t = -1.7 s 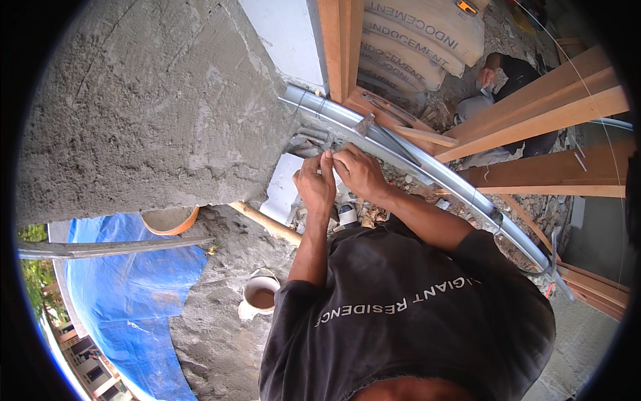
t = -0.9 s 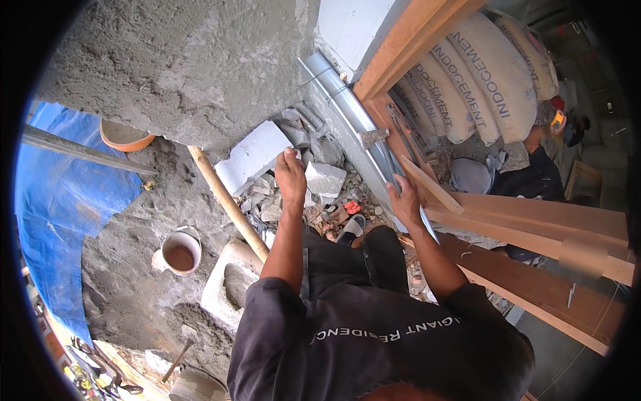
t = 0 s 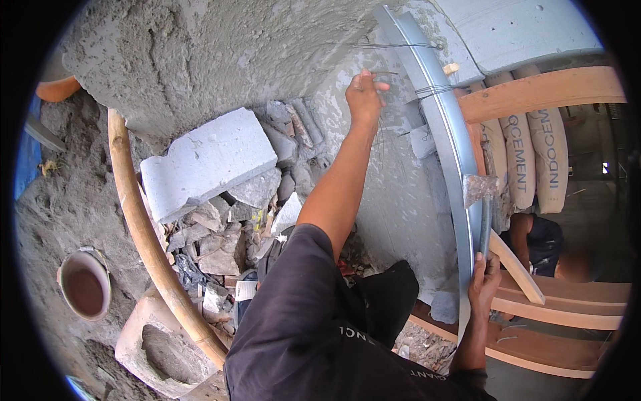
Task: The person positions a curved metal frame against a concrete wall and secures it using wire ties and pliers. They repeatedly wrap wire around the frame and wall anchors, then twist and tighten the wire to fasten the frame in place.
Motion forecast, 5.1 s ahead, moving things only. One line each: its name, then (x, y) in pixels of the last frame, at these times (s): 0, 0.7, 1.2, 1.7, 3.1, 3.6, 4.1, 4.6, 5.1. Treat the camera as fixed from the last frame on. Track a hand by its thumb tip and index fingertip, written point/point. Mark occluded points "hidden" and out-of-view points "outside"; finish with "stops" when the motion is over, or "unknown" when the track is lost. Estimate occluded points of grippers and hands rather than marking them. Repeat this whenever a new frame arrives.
hatchet with grey metal handle: (486, 216) (417, 214) (380, 194) (372, 167) (381, 107) (383, 106) (385, 102) (378, 104) (367, 102)
small steel nail: (386, 73) (390, 61) (394, 61) (394, 63) hidden hidden hidden (395, 63) (395, 63)
left hand: (366, 70)/(376, 75) (383, 59)/(389, 67) (394, 59)/(398, 69) (386, 62)/(388, 72) (382, 69)/(377, 66) (385, 65)/(380, 64) (390, 64)/(384, 62) (266, 89)/(267, 85) (307, 170)/(306, 167)
right hand: (481, 256)/(481, 256) (410, 257)/(416, 256) (383, 232)/(388, 235) (377, 205)/(383, 203) (389, 143)/(394, 136) (386, 142)/(394, 134) (388, 137)/(394, 131) (390, 142)/(394, 136) (386, 139)/(390, 130)

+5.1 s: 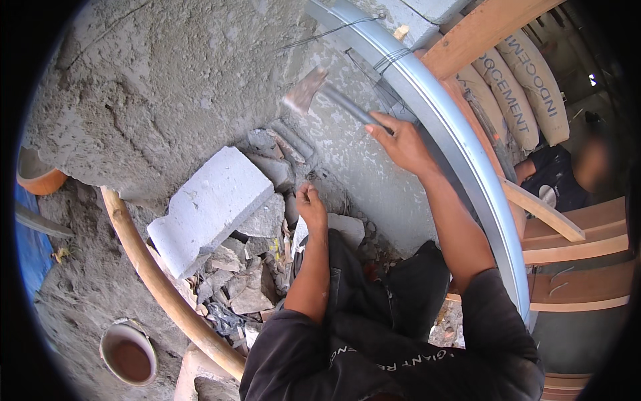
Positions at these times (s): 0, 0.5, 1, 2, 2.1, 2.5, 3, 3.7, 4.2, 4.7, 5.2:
hatchet with grey metal handle: (339, 99) (330, 110) (344, 91) (347, 90) (367, 72) (358, 83) (440, 202) (448, 294) (516, 263) (508, 261) (515, 262)
thin dark tie wire with long ends: (329, 32) (329, 32) (329, 32) (329, 32) (329, 32) (329, 32) (329, 32) (329, 32) (329, 32) (335, 26) (315, 29)
left hand: (308, 187)/(307, 184) (322, 185)/(317, 183) (325, 186)/(320, 184) (327, 185)/(323, 183) (327, 184)/(324, 184) (327, 186)/(323, 183) (358, 83)/(357, 68) (356, 80)/(355, 70) (357, 64)/(349, 62) (327, 32)/(330, 38) (307, 32)/(315, 36)
right hand: (369, 129)/(372, 119) (366, 129)/(369, 114) (366, 124)/(373, 110) (372, 121)/(377, 110) (375, 112)/(382, 106) (372, 121)/(379, 111) (444, 242)/(448, 229) (460, 323)/(460, 313) (523, 292)/(526, 288) (519, 284)/(523, 280) (427, 100)/(400, 114)

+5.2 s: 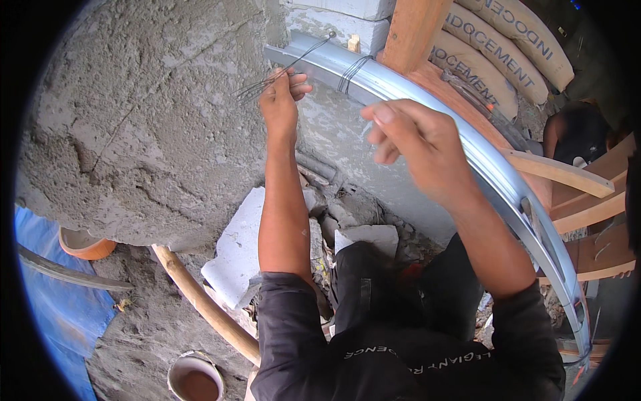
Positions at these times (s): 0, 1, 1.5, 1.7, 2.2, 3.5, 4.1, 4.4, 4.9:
thin dark tie wire with long ends: (287, 68) (317, 65) (319, 57) (308, 57) (318, 57) (312, 58) (301, 51) (313, 50) (316, 50)
left hand: (283, 72)/(293, 71) (299, 66)/(300, 67) (315, 88)/(312, 75) (304, 70)/(302, 75) (314, 76)/(311, 84) (304, 69)/(306, 79) (295, 73)/(287, 73) (305, 75)/(298, 75) (308, 76)/(298, 71)
right hand: (380, 113)/(372, 129) (311, 92)/(307, 96) (298, 85)/(295, 83) (290, 89)/(288, 93) (337, 92)/(313, 98) (295, 99)/(290, 111) (368, 199)/(366, 214) (416, 242)/(405, 230) (502, 118)/(505, 101)

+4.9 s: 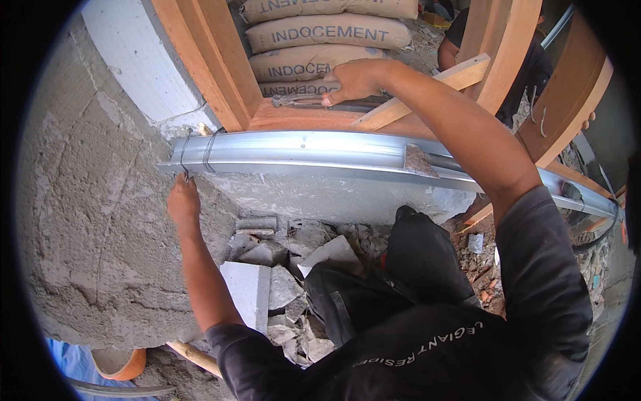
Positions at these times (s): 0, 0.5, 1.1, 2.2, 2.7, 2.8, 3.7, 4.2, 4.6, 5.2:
steel pincer pliers with orange-marked grips: (316, 100) (303, 86) (190, 193) (210, 203) (214, 205) (215, 204) (213, 206) (212, 205) (227, 197) (220, 200)
left hand: (190, 178)/(184, 178) (186, 187)/(185, 188) (192, 181)/(188, 178) (193, 194)/(186, 179) (190, 205)/(199, 195) (191, 207)/(205, 195) (219, 206)/(221, 214) (226, 201)/(212, 216) (235, 200)/(236, 199) (224, 200)/(225, 208)
right hand: (327, 103)/(330, 83) (323, 87)/(326, 76) (213, 223)/(212, 205) (205, 224)/(211, 202) (209, 228)/(211, 230) (211, 228)/(214, 231) (224, 247)/(221, 229) (222, 245)/(223, 240) (251, 231)/(256, 231) (234, 234)/(231, 228)

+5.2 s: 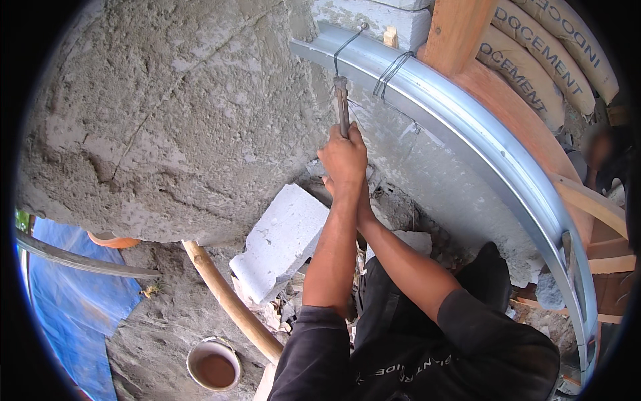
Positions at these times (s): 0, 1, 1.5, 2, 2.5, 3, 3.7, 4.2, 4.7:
steel pincer pliers with orange-marked grips: (344, 120) (347, 121) (347, 128) (342, 125) (342, 129) (364, 137) (473, 228) (431, 201) (401, 199)
left hand: (355, 126)/(347, 135) (362, 130)/(361, 140) (366, 153)/(351, 137) (351, 135)/(341, 141) (366, 143)/(338, 140) (316, 122)/(305, 117) (381, 95)/(389, 97) (368, 104)/(360, 104) (369, 110)/(361, 101)
right hand: (340, 168)/(337, 157) (348, 174)/(351, 162) (342, 177)/(337, 183) (326, 174)/(328, 163) (335, 184)/(332, 187) (362, 172)/(359, 166) (454, 288)/(454, 251) (433, 260)/(425, 233) (408, 250)/(399, 232)

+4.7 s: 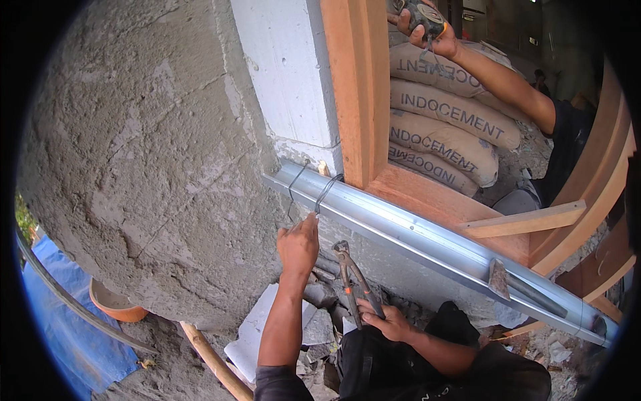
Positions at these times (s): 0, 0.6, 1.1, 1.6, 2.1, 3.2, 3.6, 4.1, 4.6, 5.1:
steel pincer pliers with orange-marked grips: (355, 281) (318, 253) (315, 250) (326, 248) (318, 250) (321, 243) (351, 245) (341, 254) (324, 248) (319, 240)
left hand: (317, 220)/(312, 214) (329, 255)/(301, 239) (330, 263)/(302, 238) (339, 254)/(321, 240) (334, 256)/(304, 239) (334, 248)/(313, 237) (365, 241)/(355, 233) (315, 233)/(304, 222) (334, 245)/(311, 231) (332, 238)/(306, 225)
right hand: (366, 317)/(359, 306) (323, 295)/(313, 285) (310, 296)/(298, 292) (331, 282)/(336, 266) (315, 292)/(318, 279) (312, 287)/(314, 280) (369, 272)/(379, 266) (350, 281)/(353, 279) (331, 276)/(334, 262) (319, 274)/(320, 261)

